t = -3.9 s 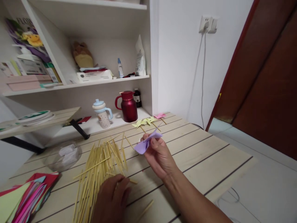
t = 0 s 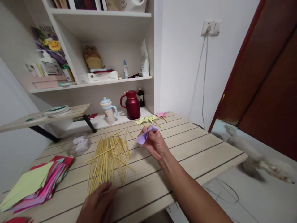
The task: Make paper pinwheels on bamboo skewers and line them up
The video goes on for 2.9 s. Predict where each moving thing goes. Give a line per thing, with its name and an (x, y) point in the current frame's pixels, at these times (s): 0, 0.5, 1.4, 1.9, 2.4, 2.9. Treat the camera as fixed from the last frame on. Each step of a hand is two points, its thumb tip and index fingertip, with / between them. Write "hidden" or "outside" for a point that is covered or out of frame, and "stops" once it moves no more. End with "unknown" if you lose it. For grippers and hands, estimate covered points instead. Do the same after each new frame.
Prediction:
purple paper pinwheel: (146, 135) (146, 135) (139, 140) (139, 143) stops
bamboo skewer: hidden hidden (118, 140) (120, 141) (108, 145) (108, 145)
right hand: (149, 132)/(149, 130) (149, 133)/(148, 131) (142, 137)/(143, 137) (136, 146)/(140, 143) (140, 141)/(141, 140) (139, 143)/(140, 142)

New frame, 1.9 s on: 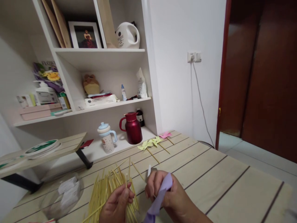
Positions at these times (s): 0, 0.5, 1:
bamboo skewer: (126, 188) (108, 195) (109, 196)
left hand: (128, 190)/(129, 186) (105, 190)/(106, 177) (106, 192)/(105, 179)
right hand: (157, 207)/(158, 196) (160, 196)/(159, 190) (160, 200)/(158, 193)

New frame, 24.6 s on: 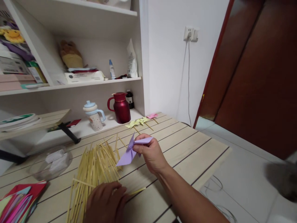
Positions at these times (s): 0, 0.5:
left hand: (126, 195)/(124, 190) (123, 195)/(132, 194)

